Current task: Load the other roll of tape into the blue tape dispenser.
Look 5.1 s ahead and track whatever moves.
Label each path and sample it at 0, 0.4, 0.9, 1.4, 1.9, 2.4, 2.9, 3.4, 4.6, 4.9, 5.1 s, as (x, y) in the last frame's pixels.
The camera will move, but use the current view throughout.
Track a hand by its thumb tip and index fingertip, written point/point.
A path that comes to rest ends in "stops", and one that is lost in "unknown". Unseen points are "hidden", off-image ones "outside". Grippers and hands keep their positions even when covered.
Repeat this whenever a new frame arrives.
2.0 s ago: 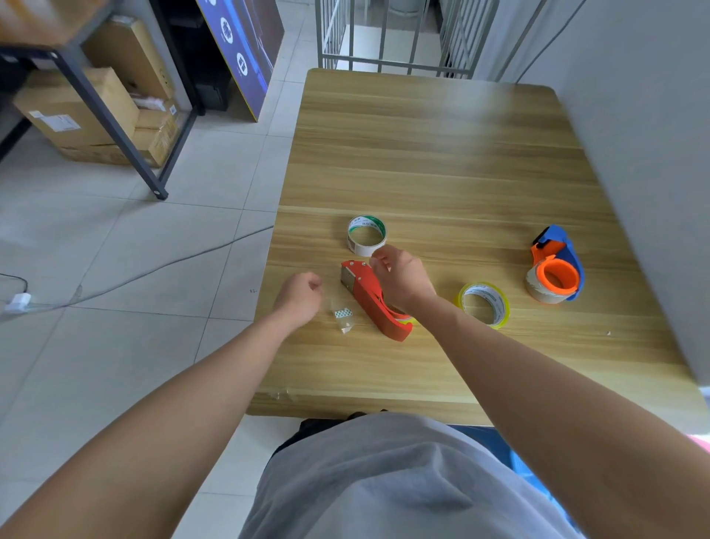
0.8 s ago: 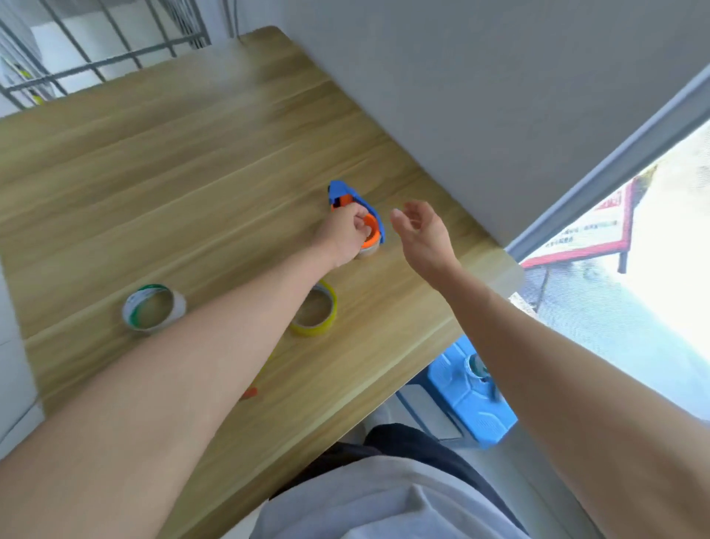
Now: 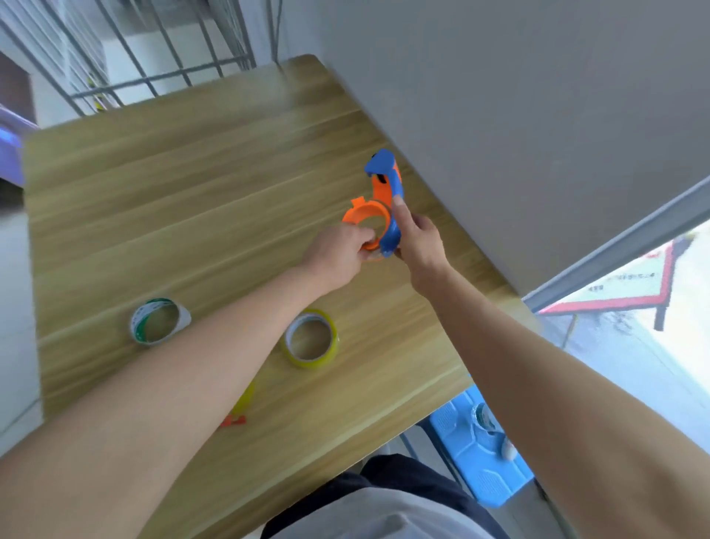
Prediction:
blue and orange tape dispenser: (382, 204) (302, 188) (242, 202) (248, 219) (316, 235) (318, 240) (328, 237) (351, 238) (241, 201) (230, 206) (227, 209)
nearly empty brown tape roll: (367, 236) (293, 236) (221, 244) (216, 254) (205, 253) (256, 287) stops
yellowish tape roll: (309, 338) (309, 338) (309, 338) (309, 338) (309, 338) (309, 338) (309, 338) (305, 330) (166, 248) (158, 253) (157, 253)
left hand: (364, 253)/(364, 253) (279, 246)/(276, 234) (203, 249)/(208, 248) (204, 255)/(199, 259) (183, 242)/(191, 241) (250, 299)/(253, 305) (300, 296)/(295, 303) (331, 332)/(313, 341) (149, 230)/(160, 234) (144, 235)/(157, 232) (129, 226)/(144, 233)
right hand: (390, 199)/(389, 223) (291, 194)/(305, 209) (219, 207)/(235, 218) (216, 227)/(250, 231) (296, 232)/(317, 232) (311, 240)/(319, 240) (322, 235)/(328, 238) (348, 238)/(353, 240) (229, 199)/(244, 203) (217, 205)/(230, 210) (215, 209)/(225, 213)

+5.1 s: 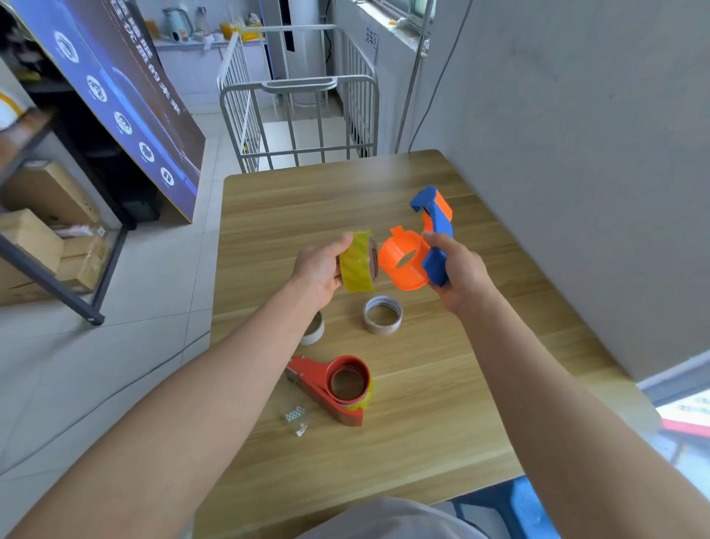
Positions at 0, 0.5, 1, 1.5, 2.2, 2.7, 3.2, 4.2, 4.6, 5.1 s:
blue and orange tape dispenser: (423, 240) (418, 241) (422, 241) (421, 244) (400, 237) (400, 245) (394, 264) (383, 278) (379, 284) (377, 285)
yellowish tape roll: (358, 262) (360, 261) (363, 259) (366, 259) (377, 268) (372, 265) (370, 261) (365, 253) (362, 259) (359, 260)
left hand: (356, 239)/(356, 246) (361, 231)/(360, 243) (359, 259)/(366, 249) (361, 238)/(364, 242) (383, 238)/(367, 254) (390, 266)/(382, 239) (379, 250)/(377, 266) (361, 245)/(367, 247) (360, 256)/(362, 255) (352, 247)/(357, 251)
right hand: (420, 237)/(422, 242) (410, 244)/(419, 250) (413, 241)/(421, 249) (413, 246)/(420, 253) (382, 263)/(400, 250) (393, 247)/(379, 250) (383, 285)/(363, 267) (386, 315)/(366, 281) (386, 321)/(365, 291) (385, 321)/(363, 290)

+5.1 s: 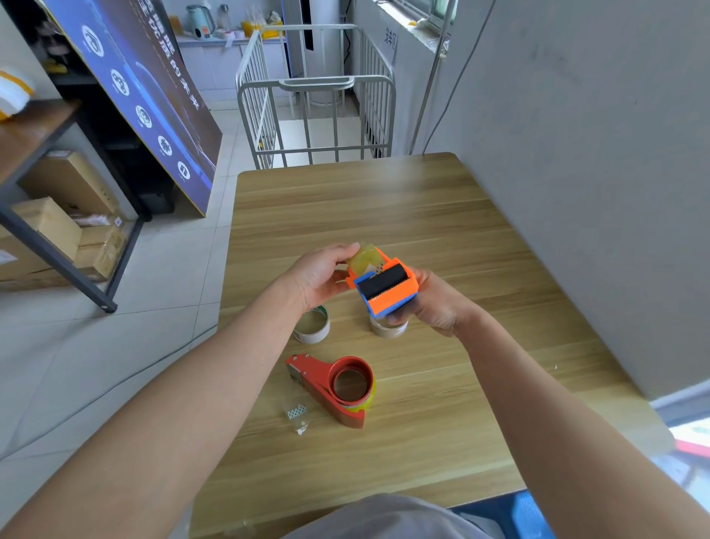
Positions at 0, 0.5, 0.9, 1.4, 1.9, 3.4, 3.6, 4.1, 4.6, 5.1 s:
blue and orange tape dispenser: (384, 287) (380, 292) (385, 295) (388, 297) (385, 297) (375, 310) (381, 318) (390, 316) (403, 322) (420, 306)
yellowish tape roll: (367, 261) (365, 267) (371, 270) (372, 275) (369, 276) (381, 351) (386, 353) (411, 352) (444, 351) (450, 346)
left hand: (361, 247)/(366, 252) (361, 256)/(366, 256) (360, 262)/(372, 256) (362, 267)/(368, 263) (358, 269)/(362, 266) (339, 266)/(347, 271) (329, 263)/(332, 267) (305, 236)/(309, 244) (309, 224)/(315, 232) (373, 253)/(378, 256)
right hand: (391, 324)/(370, 292) (393, 330)/(370, 300) (402, 333)/(377, 304) (402, 335)/(376, 307) (402, 334)/(376, 309) (381, 324)/(364, 338) (380, 319)/(372, 335) (381, 317)/(380, 341) (389, 324)/(403, 344) (400, 306)/(420, 317)

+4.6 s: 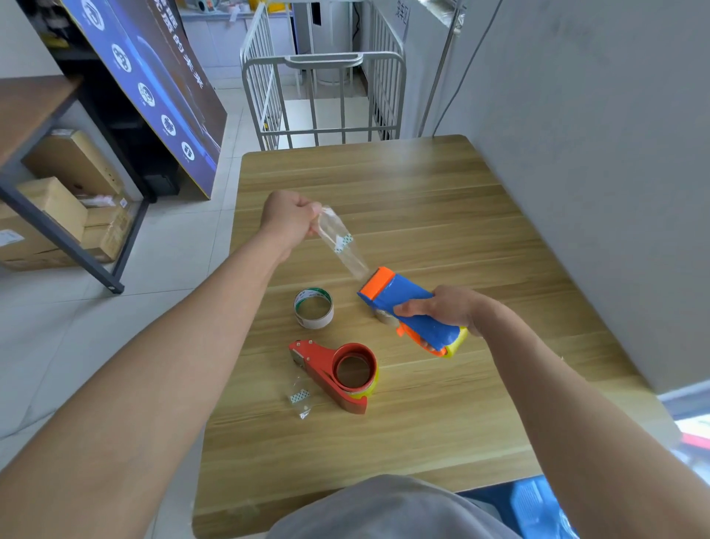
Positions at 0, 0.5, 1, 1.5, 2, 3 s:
blue and orange tape dispenser: (408, 310) (427, 294) (451, 290) (479, 299) (481, 314) (473, 311)
yellowish tape roll: (449, 341) (456, 335) (471, 336) (500, 347) (521, 337) (510, 334)
left hand: (313, 208)/(320, 216) (379, 239)/(385, 242) (420, 281)/(423, 277) (440, 299)/(438, 299) (432, 330)/(432, 325) (417, 347)/(424, 347)
right hand: (394, 312)/(408, 332) (406, 294)/(426, 305) (438, 293)/(446, 301) (468, 311)/(480, 322) (466, 331)/(473, 335) (469, 334)/(482, 316)

